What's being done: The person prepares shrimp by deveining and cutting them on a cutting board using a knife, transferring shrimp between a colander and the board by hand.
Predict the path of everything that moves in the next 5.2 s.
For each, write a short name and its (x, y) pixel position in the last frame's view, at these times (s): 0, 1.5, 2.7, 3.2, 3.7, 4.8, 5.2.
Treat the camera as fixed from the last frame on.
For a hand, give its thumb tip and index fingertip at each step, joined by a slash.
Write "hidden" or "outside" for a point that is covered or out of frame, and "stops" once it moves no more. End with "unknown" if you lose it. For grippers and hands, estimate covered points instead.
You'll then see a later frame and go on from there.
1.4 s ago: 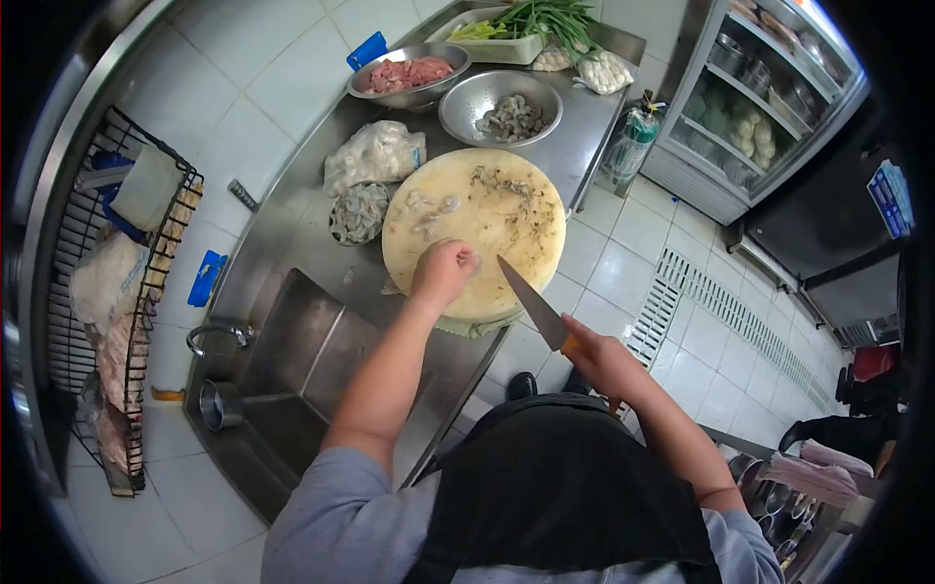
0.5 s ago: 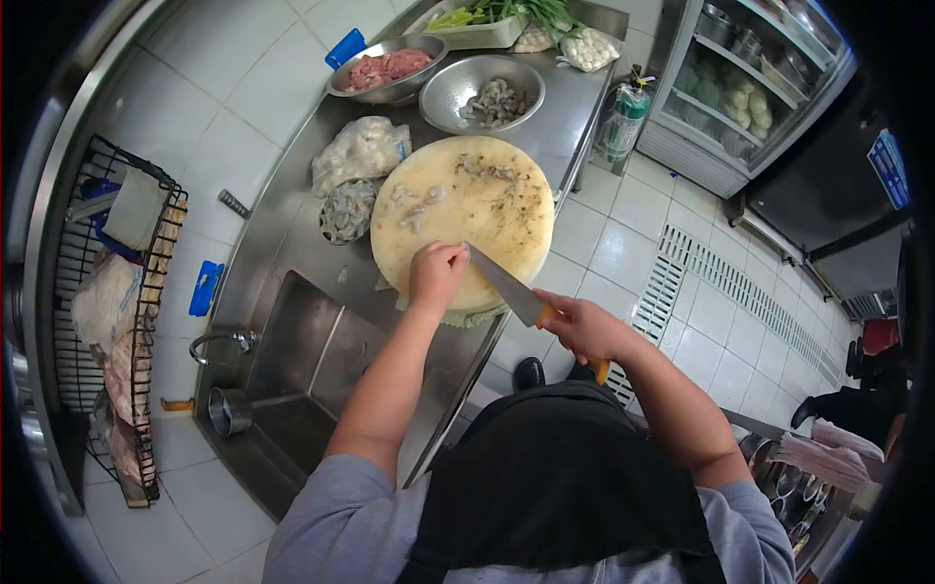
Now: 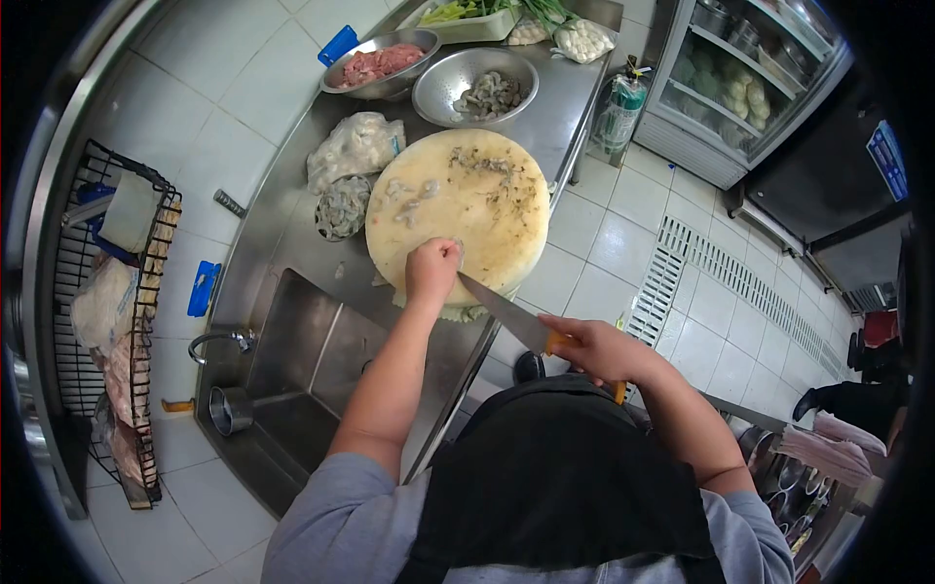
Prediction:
kitchen knife with orange handle: (535, 333) (532, 301) (529, 302) (509, 305) (532, 291) (551, 301) (523, 308)
raw gray shrimp: (459, 251) (454, 246) (453, 254) (442, 269) hidden hidden hidden
raw gray shrimp: (428, 188) (428, 188) (428, 188) (428, 188) (428, 188) (444, 239) (447, 245)
left hand: (455, 245)/(449, 244) (446, 252)/(441, 255) (449, 264)/(445, 265) (438, 277)/(430, 276) (332, 206)/(329, 206) (447, 243)/(440, 241) (448, 256)/(446, 253)
right hand: (555, 352)/(543, 319) (550, 320)/(540, 288) (550, 325)/(544, 291) (535, 324)/(520, 292) (549, 317)/(537, 279) (576, 330)/(575, 297) (544, 332)/(537, 294)

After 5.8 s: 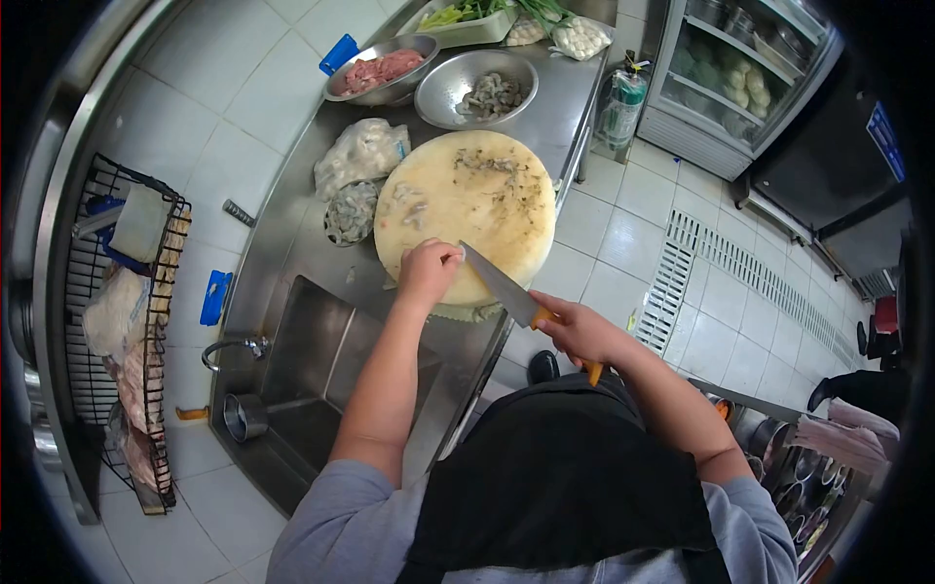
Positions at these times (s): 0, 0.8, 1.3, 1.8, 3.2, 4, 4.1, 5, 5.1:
kitchen knife with orange handle: (524, 308) (533, 342) (537, 322) (547, 305) (553, 310) (551, 315) (546, 319) (531, 336) (530, 335)
raw gray shrimp: hidden hidden hidden hidden (416, 216) (457, 266) (458, 266) (464, 273) (463, 274)
left hand: (458, 257)/(457, 253) (452, 253)/(448, 255) (452, 256)/(448, 262) (461, 257)/(451, 257) (348, 235)/(347, 234) (449, 253)/(450, 247) (457, 264)/(455, 259) (457, 269)/(453, 269) (456, 269)/(453, 269)
right hand: (540, 325)/(532, 294) (549, 357)/(539, 324) (560, 344)/(550, 308) (568, 328)/(562, 294) (576, 337)/(569, 299) (571, 340)/(563, 300) (566, 344)/(559, 308) (552, 357)/(541, 323) (550, 355)/(540, 320)

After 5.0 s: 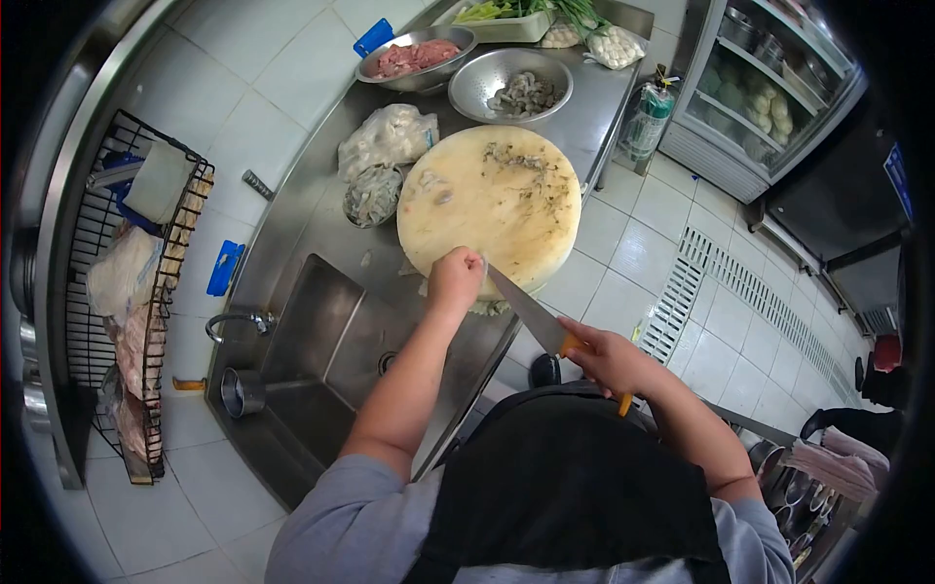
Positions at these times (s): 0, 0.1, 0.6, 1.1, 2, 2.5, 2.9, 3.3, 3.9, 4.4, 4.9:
kitchen knife with orange handle: (551, 333) (550, 331) (556, 335) (556, 330) (556, 298) (548, 302) (557, 279) (538, 278) (553, 239) (554, 253) (550, 312)
raw gray shrimp: (484, 266) (483, 266) (483, 262) (479, 264) (398, 230) hidden hidden hidden hidden hidden hidden
raw gray shrimp: (443, 197) (443, 197) (443, 197) (443, 197) (443, 197) (445, 194) (461, 248) (443, 263) (407, 251) (484, 256) (484, 257)
left hand: (478, 261)/(475, 260) (477, 261)/(474, 260) (482, 261)/(477, 249) (480, 271)/(473, 264) (399, 228)/(398, 226) (440, 203)/(434, 196) (458, 254)/(464, 248) (439, 267)/(445, 259) (409, 255)/(411, 249) (483, 261)/(482, 258) (480, 253)/(476, 251)
right hand: (570, 355)/(561, 321) (569, 353)/(560, 318) (575, 356)/(565, 318) (577, 352)/(569, 315) (580, 329)/(573, 290) (578, 323)/(568, 283) (581, 306)/(576, 268) (562, 297)/(554, 268) (589, 272)/(558, 230) (583, 282)/(571, 248) (569, 338)/(564, 304)

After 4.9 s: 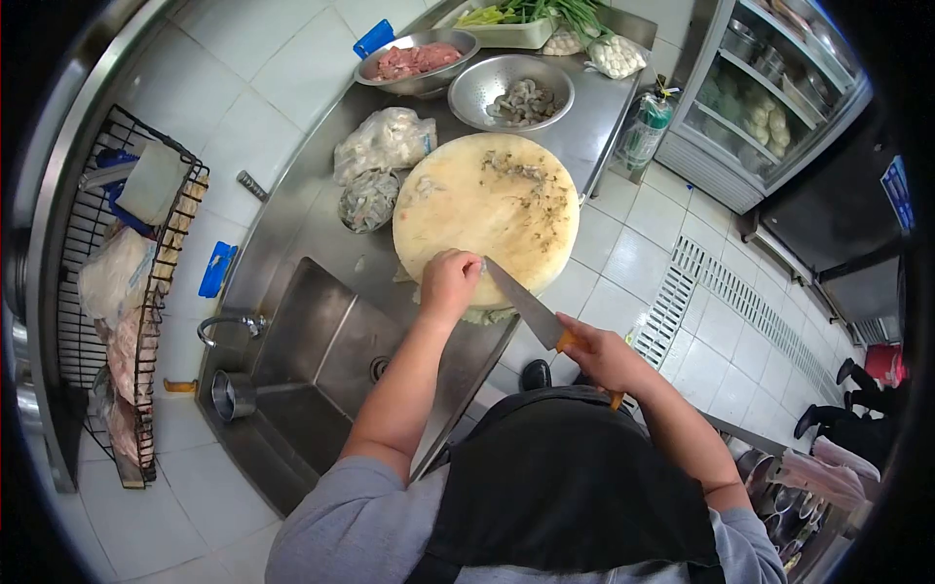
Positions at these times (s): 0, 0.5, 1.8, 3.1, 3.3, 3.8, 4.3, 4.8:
kitchen knife with orange handle: (546, 326) (536, 314) (553, 305) (539, 304) (550, 289) (570, 276) (567, 278) (547, 311)
raw gray shrimp: (481, 267) (479, 266) (473, 264) (428, 265) hidden hidden hidden hidden
raw gray shrimp: (425, 185) (425, 185) (425, 185) (425, 185) (425, 185) (427, 183) (450, 187) (481, 254)
left hand: (477, 263)/(473, 261) (478, 265)/(476, 265) (469, 266)/(464, 271) (424, 258)/(422, 264) (367, 212)/(363, 215) (426, 182)/(419, 181) (460, 187)/(458, 185) (478, 254)/(475, 252)
right hand: (565, 352)/(560, 317) (557, 337)/(550, 305) (575, 334)/(572, 304) (569, 336)/(560, 300) (577, 317)/(569, 285) (590, 306)/(588, 268) (586, 313)/(584, 275) (568, 333)/(562, 299)

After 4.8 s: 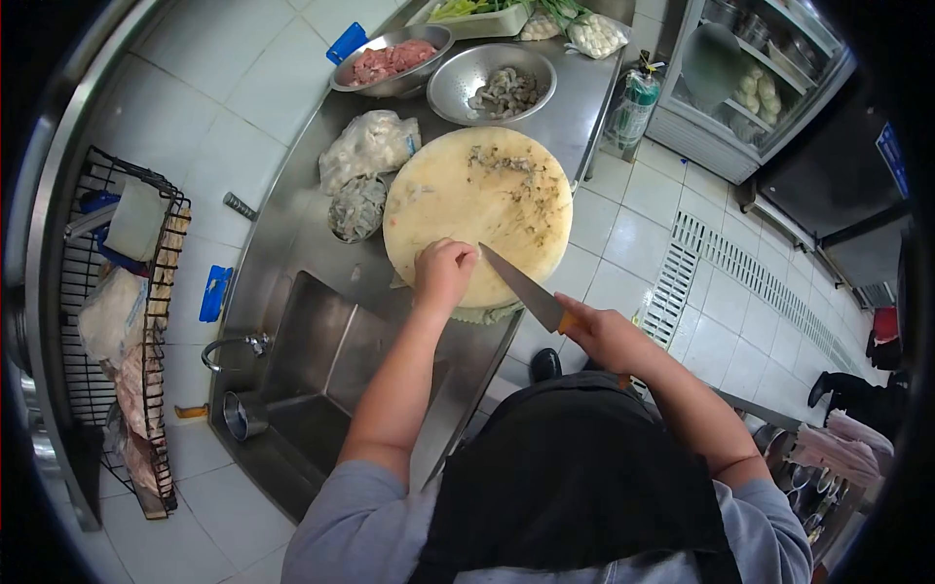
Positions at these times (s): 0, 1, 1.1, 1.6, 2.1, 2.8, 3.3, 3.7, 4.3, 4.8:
kitchen knife with orange handle: (546, 308) (551, 336) (549, 335) (560, 329) (566, 325) (568, 329) (567, 327) (572, 318) (545, 314) (541, 323)
raw gray shrimp: (418, 191) (418, 191) (418, 191) (418, 191) (418, 191) (418, 191) (423, 193) (470, 259) (477, 257) (474, 264)
left hand: (472, 254)/(468, 252) (467, 256)/(464, 259) (466, 255)/(463, 258) (467, 249)/(457, 254) (470, 245)/(466, 251) (358, 198)/(353, 200) (419, 199)/(412, 195) (465, 261)/(459, 256) (473, 258)/(469, 257) (469, 257)/(467, 261)
right hand: (569, 329)/(561, 294) (571, 357)/(562, 320) (570, 355)/(560, 317) (585, 353)/(572, 316) (595, 349)/(583, 314) (597, 354)/(584, 312) (595, 353)/(581, 310) (596, 344)/(586, 304) (567, 336)/(559, 304) (566, 346)/(555, 311)

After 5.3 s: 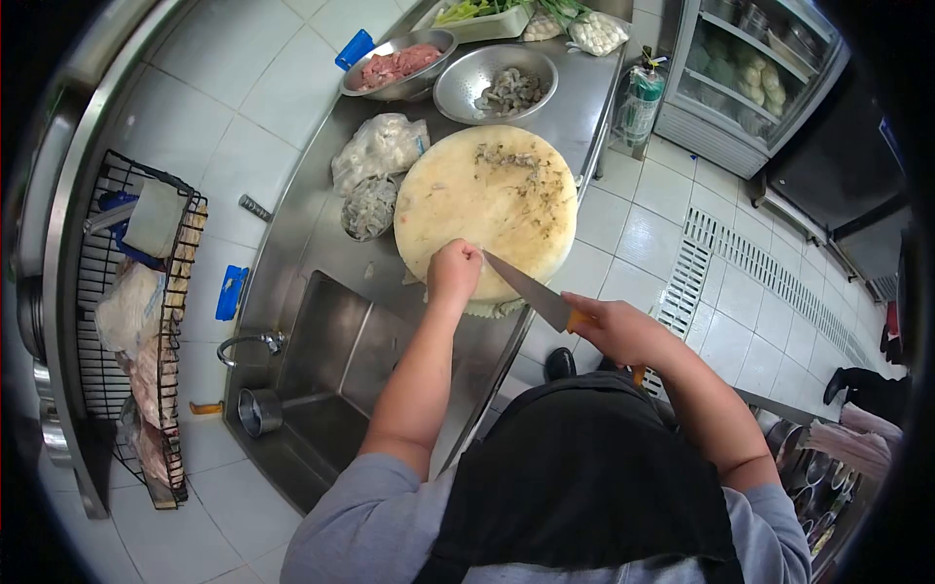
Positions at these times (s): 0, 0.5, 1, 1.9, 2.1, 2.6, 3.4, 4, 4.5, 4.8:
kitchen knife with orange handle: (554, 308) (553, 303) (557, 299) (568, 267) (557, 288) (574, 238) (554, 309) (536, 299) (545, 325) (547, 342)
raw gray shrimp: (479, 251) (483, 247) (458, 256) hidden hidden hidden hidden hidden hidden hidden
raw gray shrimp: hidden hidden hidden hidden (422, 198) (417, 223) (476, 255) stops
left hand: (476, 253)/(472, 254) (480, 250)/(470, 242) (455, 256)/(449, 250) (402, 197)/(396, 199) (419, 202)/(408, 201) (427, 224)/(420, 220) (472, 256)/(469, 254) stops
right hand: (579, 323)/(564, 292) (582, 320)/(568, 291) (580, 317)/(571, 286) (592, 297)/(587, 261) (579, 321)/(565, 285) (602, 271)/(589, 232) (577, 328)/(568, 294) (557, 314)/(548, 284) (568, 342)/(557, 311) (575, 357)/(560, 328)

